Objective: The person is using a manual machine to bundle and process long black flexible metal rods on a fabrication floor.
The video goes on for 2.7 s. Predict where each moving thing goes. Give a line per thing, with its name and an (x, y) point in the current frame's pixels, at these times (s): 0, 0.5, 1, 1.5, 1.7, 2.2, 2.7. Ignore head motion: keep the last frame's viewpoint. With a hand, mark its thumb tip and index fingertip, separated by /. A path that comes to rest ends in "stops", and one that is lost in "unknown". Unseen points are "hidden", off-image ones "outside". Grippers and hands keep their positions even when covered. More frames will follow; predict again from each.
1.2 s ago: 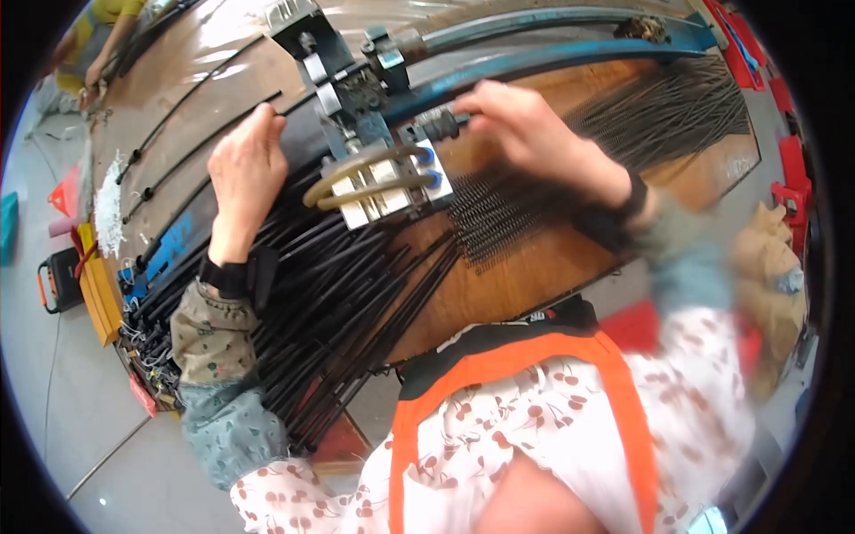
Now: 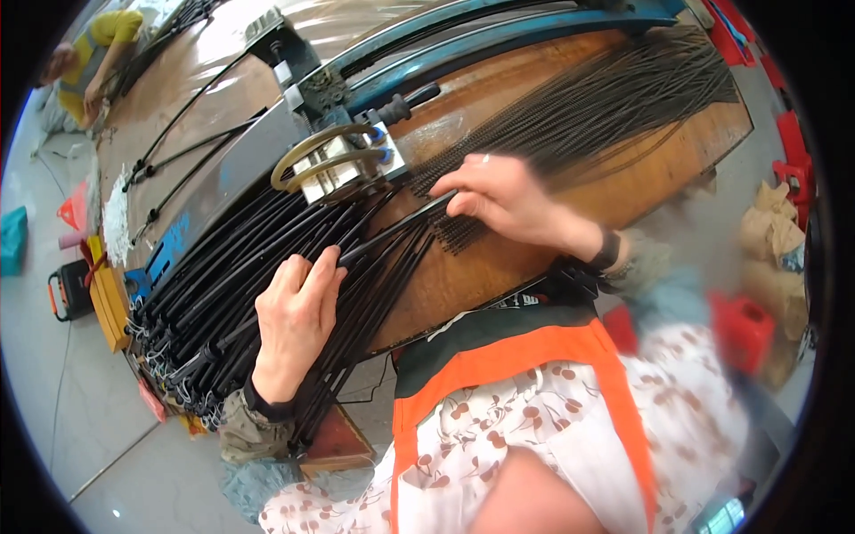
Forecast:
black rod with end fitting: (350, 256) (402, 215) (399, 216) (410, 218) (429, 217) (438, 221) (424, 208)
left hand: (338, 273)/(336, 250) (376, 239)/(390, 205) (378, 234)/(395, 194) (383, 236)/(404, 193) (394, 235)/(415, 193) (400, 239)/(422, 196) (404, 219)/(422, 192)
right hand: (447, 213)/(439, 189) (490, 191)/(476, 121) (510, 194)/(495, 116) (527, 195)/(523, 103) (540, 195)/(528, 109) (552, 206)/(540, 120) (501, 200)/(496, 137)

